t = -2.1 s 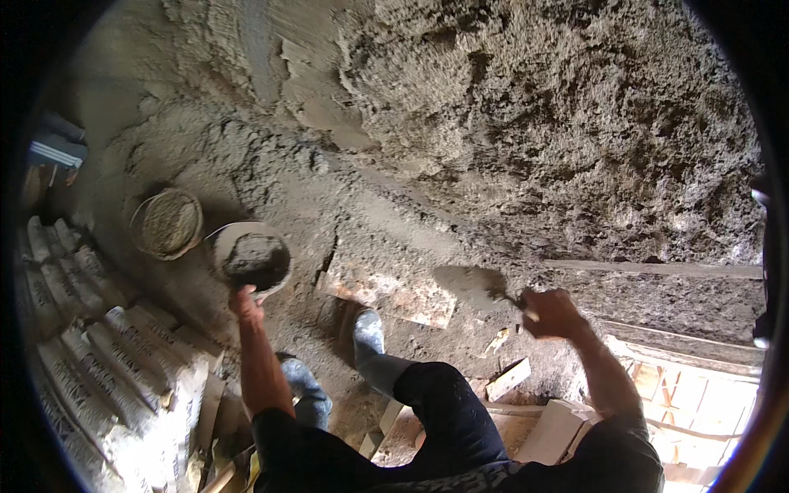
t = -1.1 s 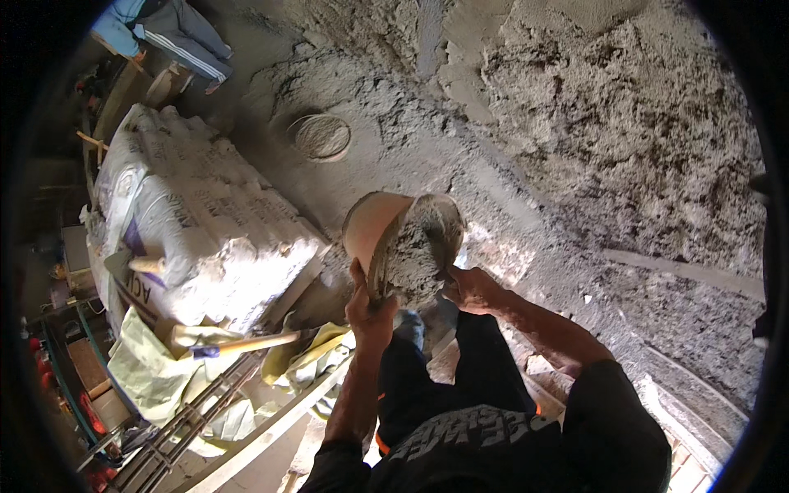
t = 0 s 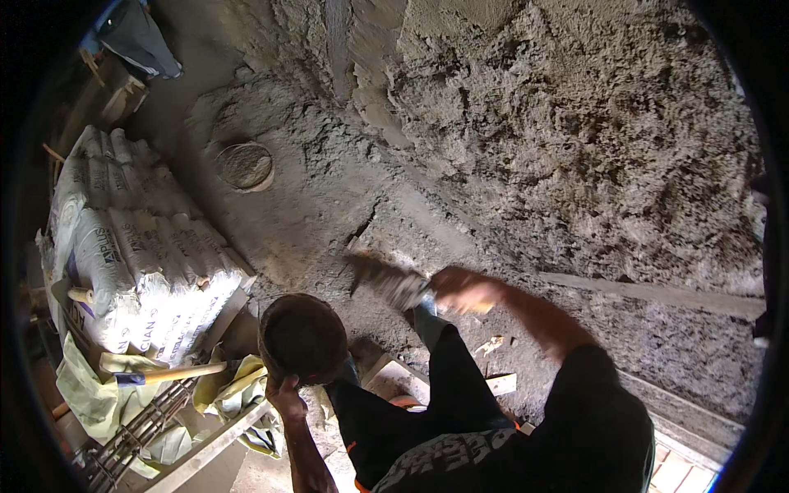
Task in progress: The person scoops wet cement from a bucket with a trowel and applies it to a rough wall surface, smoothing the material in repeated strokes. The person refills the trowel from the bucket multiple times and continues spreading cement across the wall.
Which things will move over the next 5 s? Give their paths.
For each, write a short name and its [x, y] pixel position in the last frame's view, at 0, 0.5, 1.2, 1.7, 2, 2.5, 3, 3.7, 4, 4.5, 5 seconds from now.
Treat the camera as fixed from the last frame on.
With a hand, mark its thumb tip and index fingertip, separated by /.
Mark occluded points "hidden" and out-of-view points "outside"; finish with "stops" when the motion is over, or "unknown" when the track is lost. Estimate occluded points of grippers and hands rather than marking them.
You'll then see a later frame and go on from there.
steel trowel with wooden handle: [397, 285] [435, 275] [336, 299] [295, 357] [330, 337] [474, 138] [403, 238] [296, 332] [248, 374] [308, 334] [415, 279]
cement-coated orange bucket: [303, 338] [373, 324] [263, 336] [262, 335] [291, 331] [313, 343] [347, 299] [215, 349] [234, 339] [276, 320] [313, 339]
left hand: [294, 378]/[284, 361] [355, 360]/[343, 337] [259, 386]/[216, 338] [254, 383]/[241, 357] [277, 380]/[262, 357] [308, 394]/[290, 378] [322, 351]/[305, 317] [203, 400]/[158, 340] [204, 390]/[179, 334] [251, 365]/[241, 338] [293, 386]/[279, 366]
right hand: [438, 303]/[430, 293] [498, 299]/[496, 286] [382, 351]/[381, 328] [317, 392]/[322, 366] [358, 365]/[349, 338] [506, 183]/[504, 178] [452, 287]/[447, 264] [314, 383]/[326, 360] [265, 404]/[279, 383] [334, 380]/[344, 364] [482, 323]/[467, 300]

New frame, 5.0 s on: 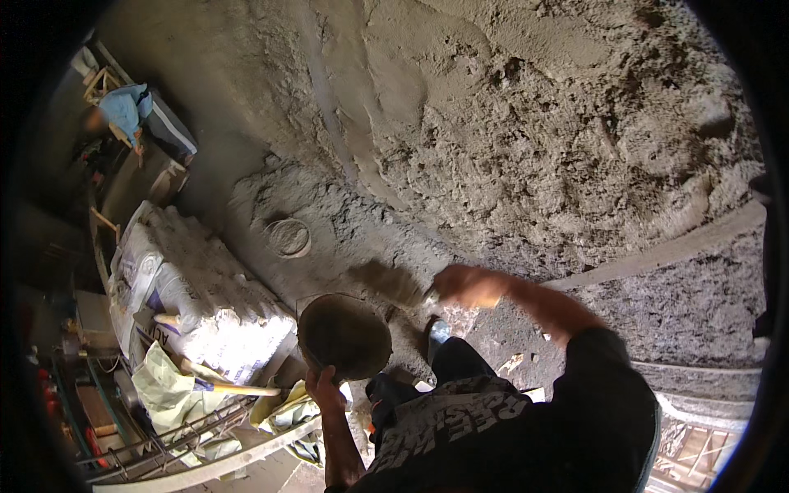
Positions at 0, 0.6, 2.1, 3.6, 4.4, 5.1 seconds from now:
steel trowel with wooden handle: [397, 286] [398, 277] [337, 325] [486, 340] [473, 317] [446, 301]
cement-coated orange bucket: [344, 336] [357, 314] [281, 340] [458, 342] [445, 321] [432, 300]
left hand: [331, 368]/[322, 357] [337, 343]/[331, 328] [278, 380]/[252, 351] [449, 360]/[441, 355] [422, 344]/[421, 328] [390, 331]/[387, 322]
right hand: [441, 307]/[434, 297] [450, 318]/[448, 304] [356, 359]/[358, 344] [507, 351]/[508, 347] [491, 353]/[494, 341] [471, 336]/[470, 329]

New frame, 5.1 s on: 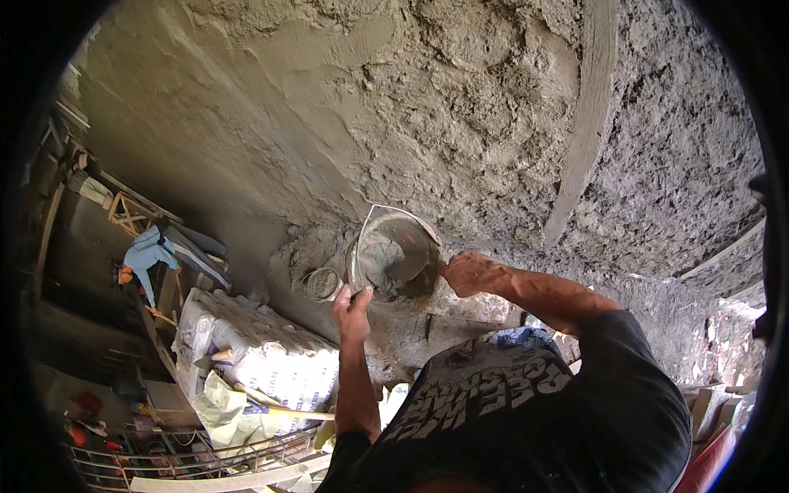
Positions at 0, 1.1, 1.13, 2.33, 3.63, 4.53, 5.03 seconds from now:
steel trowel with wooden handle: [417, 259] [405, 233] [409, 226] [460, 288] [508, 260] [376, 227] [353, 264]
cement-coated orange bucket: [394, 256] [378, 234] [377, 233] [455, 290] [444, 337] [355, 245] [341, 248]
left hand: [367, 290]/[366, 285] [362, 280]/[356, 273] [363, 279]/[357, 272] [432, 311]/[422, 307] [427, 339]/[423, 338] [339, 286]/[331, 271] [322, 301]/[318, 290]
right hand: [452, 282]/[452, 278] [446, 268]/[438, 253] [449, 261]/[443, 246] [481, 304]/[485, 300] [538, 263]/[539, 258] [401, 252]/[397, 242] [401, 268]/[401, 265]

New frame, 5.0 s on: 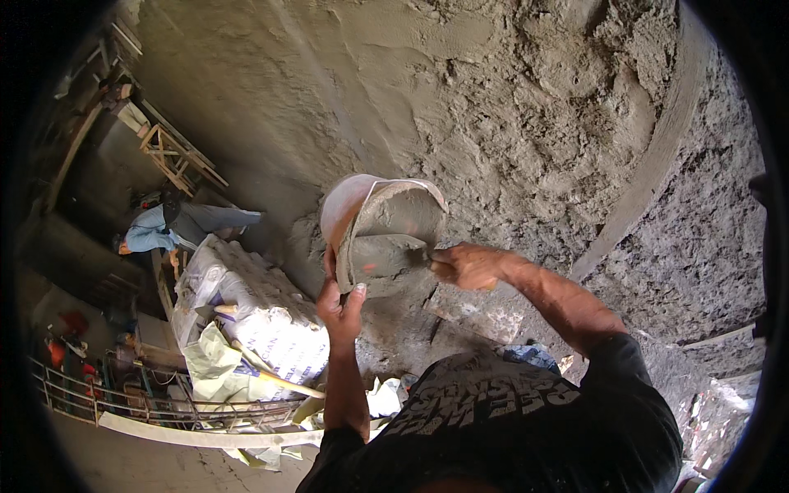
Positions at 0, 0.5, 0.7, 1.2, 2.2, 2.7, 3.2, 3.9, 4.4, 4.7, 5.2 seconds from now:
steel trowel with wooden handle: [397, 255] [412, 281] [418, 285] [427, 266] [534, 326] [560, 295] [505, 233] [470, 243] [449, 355] [423, 369] [420, 380]
cement-coated orange bucket: [382, 234] [396, 238] [416, 248] [425, 264] [318, 285] [330, 283] [297, 262] [283, 253] hidden hidden hidden
cement-coated orange bucket: [340, 262] [340, 262] [340, 262] [340, 262] [340, 262] [340, 262] [340, 262] [345, 264] [342, 248] [350, 231] [412, 251]
left hand: [359, 285]/[358, 273] [375, 284]/[372, 273] [391, 293]/[390, 280] [391, 301]/[384, 289] [300, 269]/[304, 268] [301, 269]/[304, 276] [284, 258]/[284, 262] [339, 272]/[336, 278] [347, 251]/[342, 256] [357, 228]/[351, 231] [404, 235]/[404, 234]
right hand: [446, 272]/[444, 268] [445, 293]/[441, 301] [449, 293]/[435, 308] [472, 283]/[453, 291] [512, 296]/[514, 300] [545, 287]/[543, 292] [503, 245]/[502, 252] [434, 279]/[438, 284] [419, 367]/[415, 373] [399, 369]/[394, 374] [394, 371]/[394, 378]

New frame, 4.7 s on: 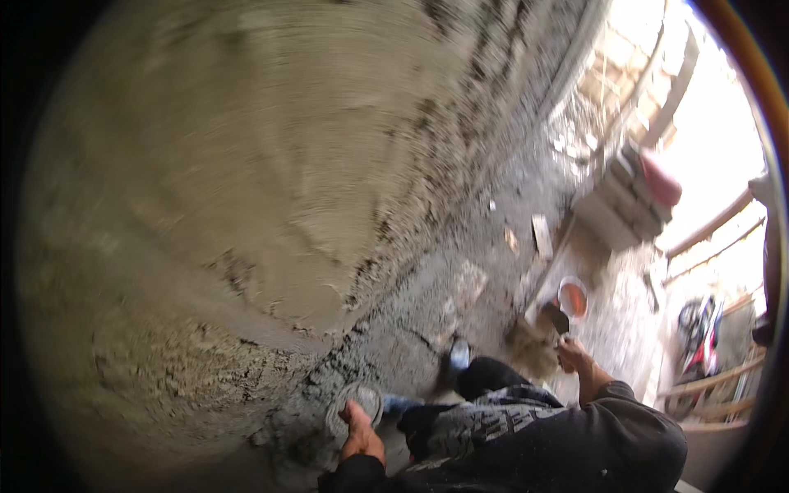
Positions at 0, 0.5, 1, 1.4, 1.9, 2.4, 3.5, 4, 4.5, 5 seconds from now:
steel trowel with wooden handle: [558, 323] [540, 343] [521, 353] [457, 351] [424, 352] [432, 346] [423, 286] [415, 342] [436, 307] [449, 234]
cement-coated orange bucket: [355, 409] [415, 336] [435, 325] [432, 326] [429, 331] stops
left hand: [348, 401]/[342, 411] [390, 341]/[384, 342] [428, 328]/[424, 327] [414, 335]/[414, 331] [396, 325]/[396, 320] [360, 355]/[355, 353] [383, 333]/[380, 334] [353, 350]/[349, 349] [327, 369]/[324, 370] [297, 378]/[294, 380]
right hand: [556, 345]/[559, 350] [536, 364]/[536, 367] [513, 378]/[519, 376] [458, 370]/[462, 374] [422, 361]/[426, 362] [431, 364]/[433, 366] [406, 304]/[411, 304] [406, 350]/[408, 354] [431, 328]/[431, 326] [433, 246]/[435, 246]

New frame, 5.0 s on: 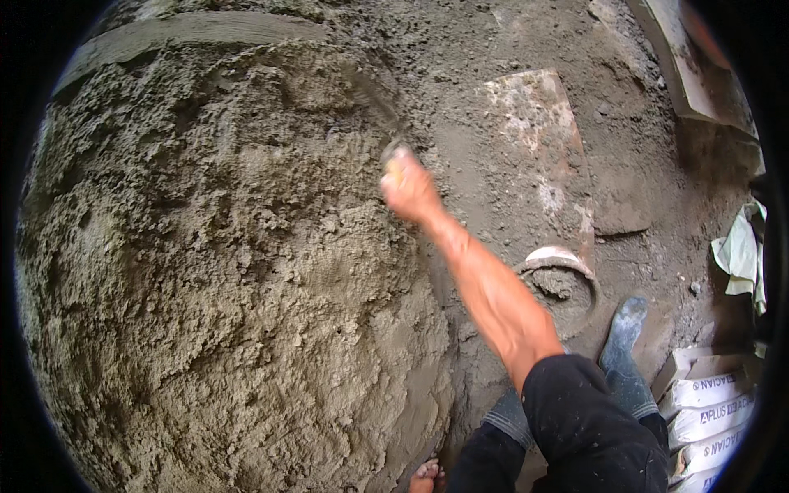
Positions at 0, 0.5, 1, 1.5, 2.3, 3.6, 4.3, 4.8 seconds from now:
steel trowel with wooden handle: [385, 113] [597, 299] [578, 293] [560, 307] [575, 306] [409, 335] [414, 321] [368, 373]
left hand: [436, 468]/[439, 463] [464, 402]/[465, 395] [471, 426]/[472, 419] [471, 445]/[472, 439] [472, 430]/[469, 421] [459, 471]/[459, 467] [466, 473]/[468, 468] [473, 468]/[475, 462]
right hand: [390, 179]/[398, 161] [597, 364]/[603, 349] [569, 344]/[578, 336] [571, 351]/[576, 337] [595, 352]/[600, 342] [406, 407]/[420, 391] [422, 349]/[431, 339] [390, 417]/[394, 399]

